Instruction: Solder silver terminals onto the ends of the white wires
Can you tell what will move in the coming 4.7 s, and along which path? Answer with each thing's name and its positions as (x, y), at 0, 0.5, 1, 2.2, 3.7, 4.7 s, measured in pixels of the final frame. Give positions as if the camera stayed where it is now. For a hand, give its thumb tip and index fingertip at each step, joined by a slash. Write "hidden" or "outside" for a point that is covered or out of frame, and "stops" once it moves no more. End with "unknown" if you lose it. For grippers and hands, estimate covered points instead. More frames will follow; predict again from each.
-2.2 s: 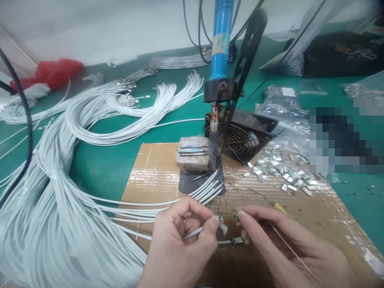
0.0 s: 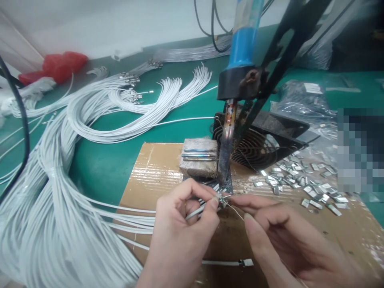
white wire: (195, 213) (194, 201) (192, 199) (191, 200) (192, 202) (192, 203)
thin solder wire: hidden (239, 204) (238, 203) (236, 203) (268, 237) (270, 239)
left hand: (220, 198)/(216, 209) (223, 191)/(214, 196) (223, 185)/(213, 192) (220, 189)/(211, 194) (222, 190)/(215, 195) (220, 191)/(213, 196)

